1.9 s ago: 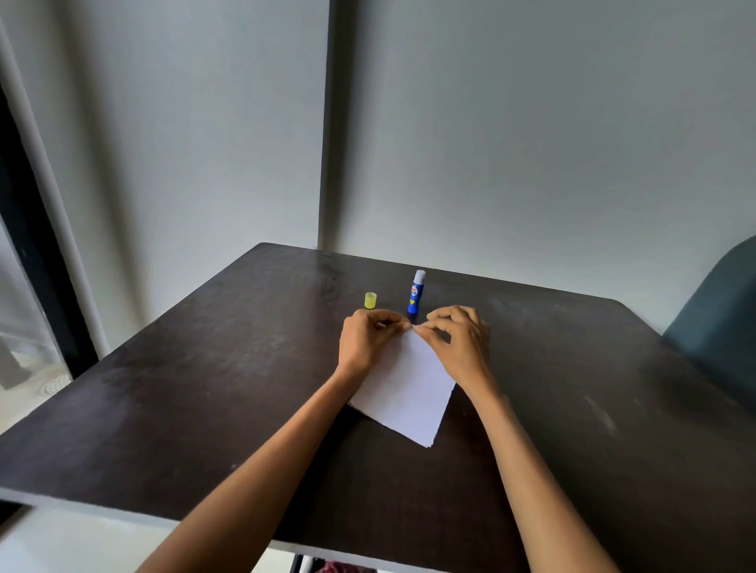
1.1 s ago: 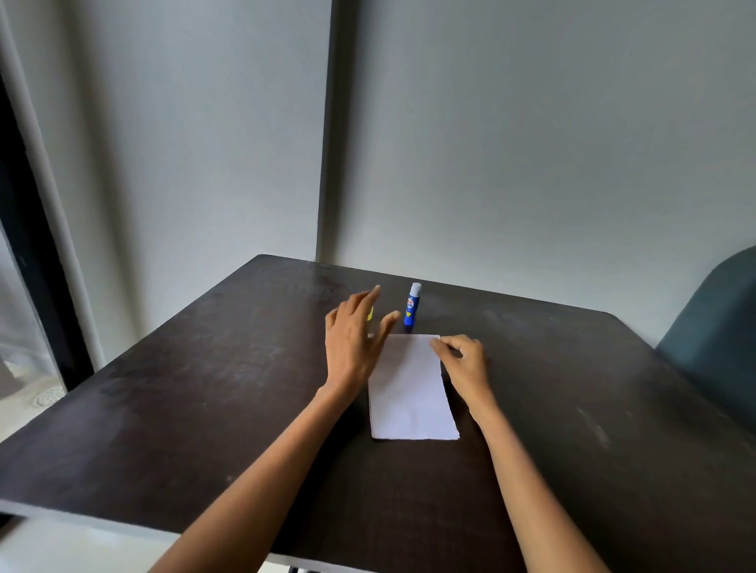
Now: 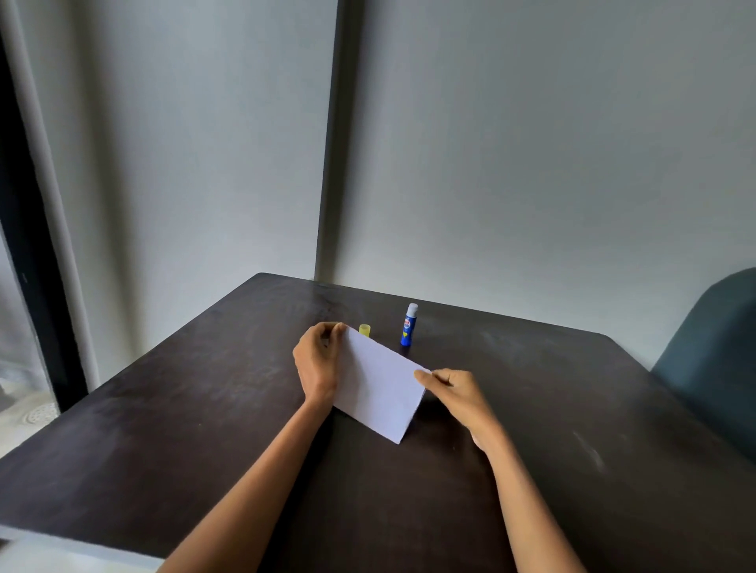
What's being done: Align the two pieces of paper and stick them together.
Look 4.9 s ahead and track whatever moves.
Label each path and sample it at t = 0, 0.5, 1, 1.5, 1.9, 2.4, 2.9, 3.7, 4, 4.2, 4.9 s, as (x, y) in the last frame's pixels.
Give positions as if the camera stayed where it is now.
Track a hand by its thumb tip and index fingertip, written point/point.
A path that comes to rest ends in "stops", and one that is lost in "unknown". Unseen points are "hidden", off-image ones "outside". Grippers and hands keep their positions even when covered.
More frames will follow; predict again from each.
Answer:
white paper sheets: (378, 384) (354, 395) (369, 407) (397, 384) (399, 377) (409, 387) (401, 374) (417, 352) (406, 341) (417, 350) (433, 386)
left hand: (337, 326)/(345, 329) (414, 359)/(415, 352) (399, 349)/(399, 354) (385, 345)/(371, 330) (383, 352)/(368, 336) (392, 358)/(380, 346) (382, 354)/(389, 348) (403, 371)/(386, 336) (395, 365)/(386, 343) (399, 374)/(396, 351) (407, 401)/(414, 384)
right hand: (415, 371)/(418, 389) (404, 378)/(402, 388) (397, 378)/(395, 387) (438, 358)/(436, 378) (415, 361)/(412, 363) (425, 356)/(429, 357) (413, 369)/(415, 352) (439, 359)/(447, 346) (433, 365)/(433, 351) (425, 363)/(426, 360) (481, 352)/(472, 355)

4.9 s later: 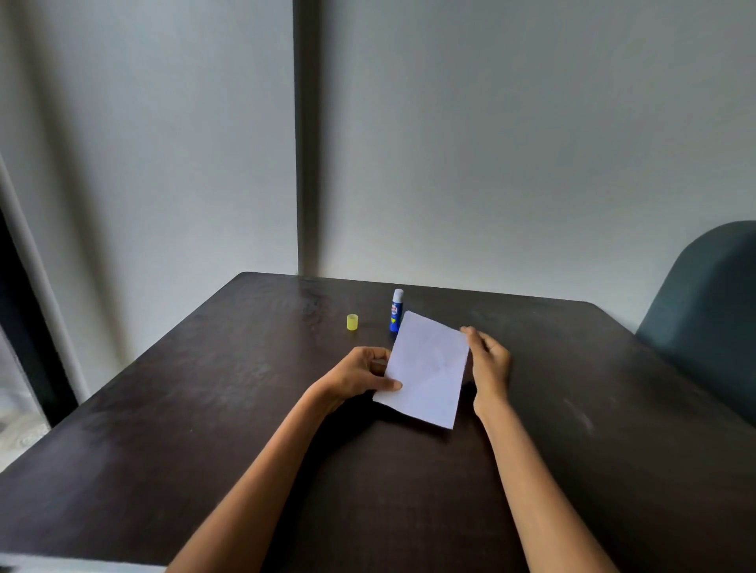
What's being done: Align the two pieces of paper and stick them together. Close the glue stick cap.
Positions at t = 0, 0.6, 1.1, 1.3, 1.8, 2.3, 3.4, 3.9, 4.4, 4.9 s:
white paper sheets: (423, 369) (402, 361) (412, 369) (418, 376) (471, 356) (473, 357) (484, 353) stops
blue glue stick: (396, 311) (396, 311) (396, 311) (396, 311) (396, 311) (396, 311) (400, 309) (408, 312) stops
left hand: (400, 386)/(405, 369) (384, 343)/(379, 349) (384, 343)/(375, 356) (390, 347)/(379, 360) (440, 343)/(434, 333) (453, 346)/(441, 330) (406, 307)/(419, 315) (416, 313)/(424, 314) (414, 318)/(422, 315) (415, 313)/(422, 308)
right hand: (469, 331)/(461, 335) (411, 363)/(409, 362) (435, 344)/(435, 348) (435, 350)/(447, 334) (496, 339)/(489, 336) (487, 335)/(484, 325) (405, 333)/(394, 332) (404, 336)/(406, 328) (403, 340)/(399, 331) (406, 339)/(396, 336)

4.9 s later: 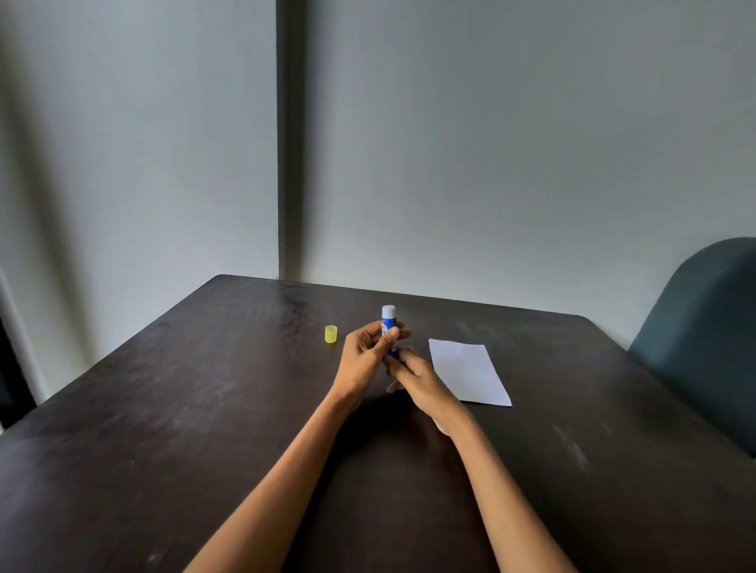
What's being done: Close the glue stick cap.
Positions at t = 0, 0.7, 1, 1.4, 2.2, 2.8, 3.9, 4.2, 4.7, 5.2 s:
blue glue stick: (390, 328) (391, 336) (391, 336) (388, 334) (393, 336) (392, 339) (328, 327) (344, 337) (396, 356) (394, 356)
yellow glue stick cap: (331, 334) (331, 334) (331, 334) (331, 334) (331, 334) (331, 334) (361, 325) (370, 322) (409, 329) (396, 338)
left hand: (397, 329)/(404, 323) (399, 336)/(407, 331) (401, 338)/(408, 333) (398, 338)/(406, 333) (401, 340)/(408, 335) (402, 342)/(406, 337) (335, 329)/(325, 319) (351, 337)/(344, 323) (405, 360)/(406, 341) (402, 357)/(388, 332)
right hand: (386, 357)/(375, 352) (387, 362)/(399, 349) (386, 361)/(394, 350) (387, 360)/(390, 348) (389, 361)/(398, 339) (388, 363)/(397, 341) (327, 333)/(339, 334) (368, 320)/(374, 325) (398, 330)/(406, 325) (393, 362)/(392, 326)

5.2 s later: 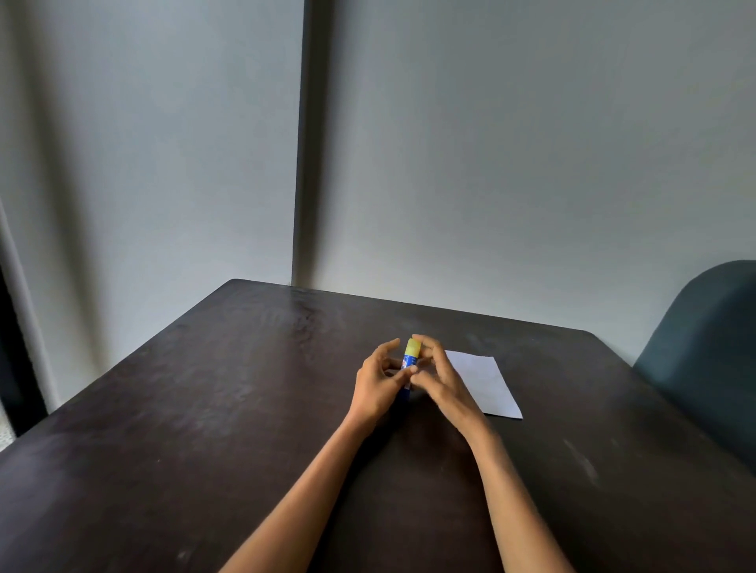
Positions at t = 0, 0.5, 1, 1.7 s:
left hand: (417, 367)/(403, 342) (412, 367)/(410, 351) (413, 363)/(415, 351) (387, 343)/(407, 345)
right hand: (409, 371)/(409, 336) (396, 403)/(413, 340) (396, 400)/(411, 332) (395, 376)/(396, 353)

